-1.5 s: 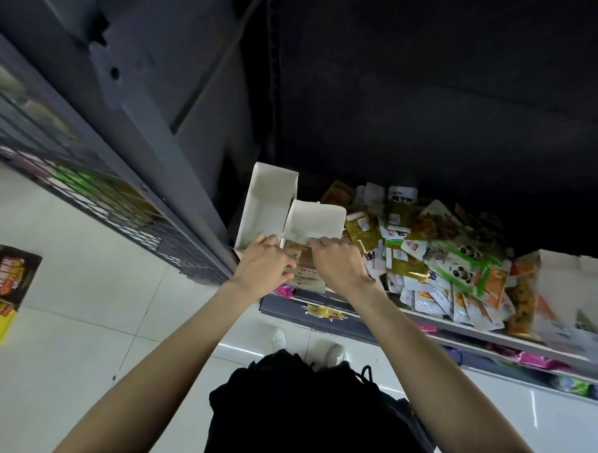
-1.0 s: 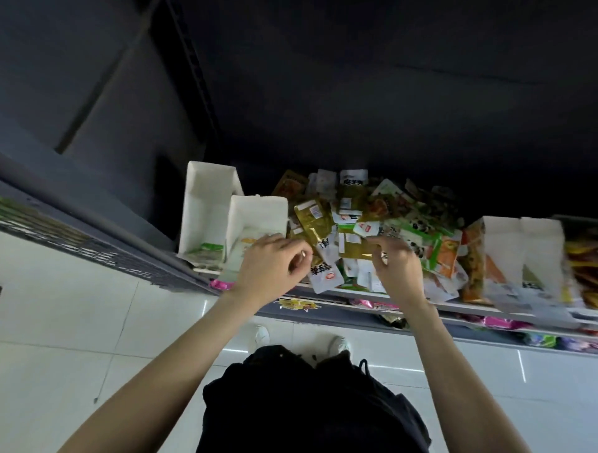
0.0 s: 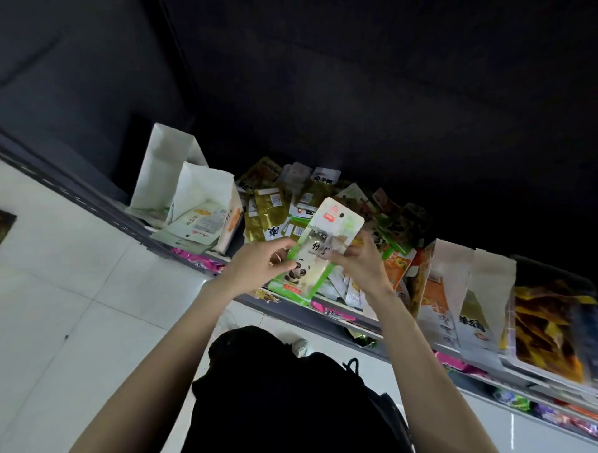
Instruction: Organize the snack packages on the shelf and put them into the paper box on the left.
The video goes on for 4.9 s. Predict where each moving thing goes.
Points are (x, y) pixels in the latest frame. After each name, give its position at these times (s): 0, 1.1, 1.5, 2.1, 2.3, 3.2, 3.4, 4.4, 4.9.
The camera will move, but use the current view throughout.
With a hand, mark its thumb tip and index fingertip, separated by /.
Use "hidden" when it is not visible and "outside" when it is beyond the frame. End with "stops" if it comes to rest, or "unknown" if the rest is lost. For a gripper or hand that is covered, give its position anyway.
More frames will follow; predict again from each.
green panda snack packet: (316, 250) (154, 214) (139, 210) stops
gold and white konjac packet: (300, 237) (300, 237) (300, 237) (300, 237) (298, 242) (564, 374) (553, 331) (479, 314) (479, 314)
orange and white snack packet: (396, 265) (396, 265) (396, 265) (396, 265) (396, 265) hidden hidden (397, 269) (421, 286)
left hand: (296, 263)/(297, 246) (120, 214)/(114, 209) (135, 194)/(143, 191) (288, 240)/(281, 237) (278, 246)/(272, 231) (415, 288)/(414, 284) (424, 295)/(414, 268) (374, 272)/(363, 261) (386, 260)/(392, 268)
right hand: (323, 253)/(341, 235) (150, 204)/(147, 200) (234, 202)/(228, 197) (312, 262)/(316, 231) (317, 271)/(318, 248) (586, 398)/(591, 408) (566, 346)/(566, 346) (398, 300)/(393, 277) (458, 292)/(452, 288)

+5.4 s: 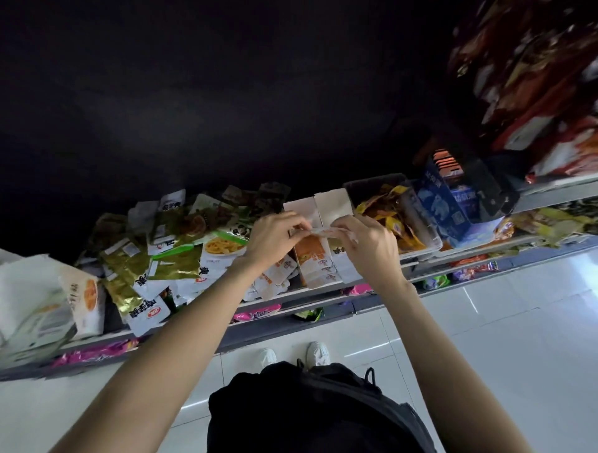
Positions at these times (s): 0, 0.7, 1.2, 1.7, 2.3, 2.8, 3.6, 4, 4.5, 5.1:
orange and white snack packet: (320, 232) (308, 250) (299, 241) (299, 241) hidden hidden hidden hidden hidden hidden
orange and white snack packet: hidden (275, 260) (263, 260) (269, 253) (314, 239) (297, 236) (290, 237) (290, 237) (290, 237) hidden
orange and white snack packet: hidden hidden hidden hidden hidden (277, 278) (279, 263) (321, 231) (311, 248) (308, 243)
left hand: (311, 231)/(310, 226) (262, 271)/(260, 257) (258, 289)/(251, 269) (266, 262)/(270, 267) (302, 248)/(287, 230) (266, 259)/(267, 248) (266, 260)/(269, 233) (303, 231)/(312, 222) (300, 254)/(308, 234) (254, 275)/(247, 269)
right hand: (335, 229)/(335, 226) (321, 270)/(310, 269) (272, 277)/(267, 254) (283, 280)/(287, 262) (343, 238)/(336, 229) (300, 256)/(293, 238) (296, 254)/(286, 246) (336, 246)/(327, 239) (323, 254)/(309, 254) (289, 276)/(276, 270)

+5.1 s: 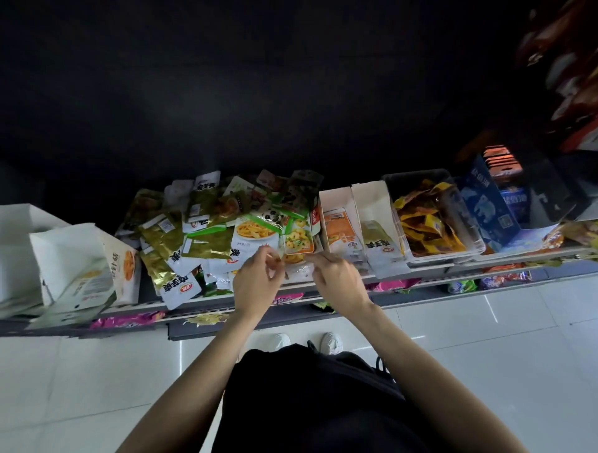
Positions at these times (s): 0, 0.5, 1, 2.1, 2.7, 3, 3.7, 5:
orange and white snack packet: (298, 243) (298, 243) (292, 241) (373, 222) (338, 223) (341, 235) stops
white enoki mushroom packet: hidden hidden hidden hidden (302, 249) (294, 251) (285, 264) (48, 265)
left hand: (284, 262)/(278, 256) (279, 275)/(267, 263) (280, 264)/(280, 254) (338, 241)/(320, 215) (290, 256)/(283, 242) (276, 271)/(279, 253) (275, 268)/(274, 268) (60, 346)/(58, 318)
right hand: (320, 267)/(306, 260) (291, 270)/(295, 254) (296, 254)/(300, 238) (392, 227)/(392, 223) (345, 256)/(330, 234) (300, 266)/(302, 240) (298, 267)/(302, 256) (77, 248)/(67, 246)

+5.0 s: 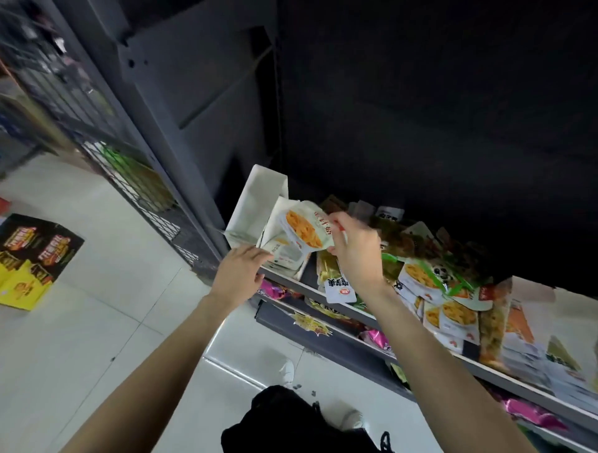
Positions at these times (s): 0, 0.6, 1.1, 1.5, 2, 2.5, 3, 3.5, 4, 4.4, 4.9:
white enoki mushroom packet: (306, 226) (283, 238) (280, 246) (294, 253) (294, 253) (294, 253) (294, 253) hidden hidden hidden hidden
white enoki mushroom packet: (459, 316) (459, 316) (459, 316) (459, 316) (457, 314) (421, 324) (374, 248) (277, 242) (284, 250) stops
white enoki mushroom packet: (420, 277) (420, 277) (420, 277) (420, 277) (420, 277) (420, 277) (420, 277) (420, 277) (420, 277) (420, 277) (396, 299)
left hand: (258, 282)/(268, 262) (255, 274)/(266, 269) (258, 270)/(266, 255) (380, 317)/(382, 310) (431, 323)/(409, 310) (398, 323)/(402, 329) (297, 253)/(298, 243) (270, 279)/(279, 261) (318, 290)/(328, 279) (391, 285)/(385, 276) (391, 303)/(389, 295)
right hand: (334, 225)/(328, 220) (297, 231)/(290, 225) (290, 258)/(290, 247) (446, 343)/(442, 329) (442, 337)/(443, 310) (447, 322)/(443, 311) (401, 265)/(405, 262) (299, 241)/(294, 238) (377, 296)/(370, 290) (439, 295)/(444, 304) (417, 330)/(415, 330)

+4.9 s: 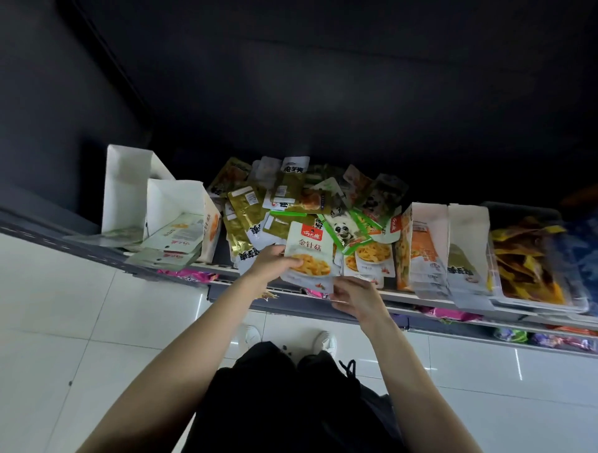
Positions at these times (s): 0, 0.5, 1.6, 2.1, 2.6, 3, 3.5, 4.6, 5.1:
white enoki mushroom packet: (310, 256) (206, 193) (173, 239) (173, 239) (173, 239) hidden hidden hidden hidden
white enoki mushroom packet: (373, 253) (373, 253) (373, 253) (365, 256) (326, 288) (246, 224) (171, 224) (171, 239) (171, 239)
gold and white konjac packet: (242, 243) (242, 243) (242, 243) (242, 243) (242, 243) (242, 243) hidden (245, 249) (270, 237)
left hand: (303, 262)/(302, 254) (160, 207)/(139, 181) (248, 259)/(252, 256) (320, 261)/(319, 244) (314, 290)/(318, 277) (190, 224)/(187, 208) (156, 272)/(163, 264) (252, 262)/(248, 251) (247, 245)/(246, 225)
right hand: (331, 282)/(329, 282) (234, 199)/(238, 192) (326, 264)/(318, 259) (362, 266)/(366, 272) (347, 273)/(356, 264) (268, 229)/(276, 223) (193, 222)/(180, 215) (265, 271)/(260, 255) (297, 227)/(297, 223)

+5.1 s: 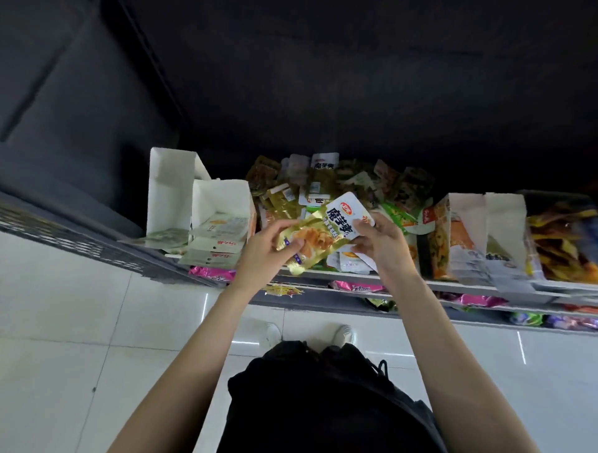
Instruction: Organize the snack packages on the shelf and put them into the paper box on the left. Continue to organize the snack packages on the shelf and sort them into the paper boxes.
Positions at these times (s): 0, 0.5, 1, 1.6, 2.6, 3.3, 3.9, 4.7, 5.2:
gold and white konjac packet: (323, 233) (554, 262) (508, 244) (502, 247) (502, 247) (502, 247) hidden hidden hidden
gold and white konjac packet: (336, 224) (336, 224) (336, 224) (341, 226) (364, 225) (535, 234) (505, 245) (505, 245) hidden
gold and white konjac packet: hidden hidden hidden hidden hidden (350, 220) (342, 221) (379, 235) (558, 266)
left hand: (307, 241)/(303, 222) (433, 254)/(432, 245) (454, 257)/(449, 234) (328, 235)/(317, 227) (344, 218)/(345, 215) (456, 235)/(440, 229) (386, 231)/(387, 220) (381, 227)/(376, 224) (461, 241)/(459, 240)
right hand: (352, 222)/(351, 218) (584, 277)/(592, 279) (521, 273)/(515, 271) (399, 253)/(386, 236) (394, 220)/(396, 216) (557, 255)/(557, 259) (457, 253)/(448, 239) (398, 224)/(406, 231) (574, 282)/(583, 275)

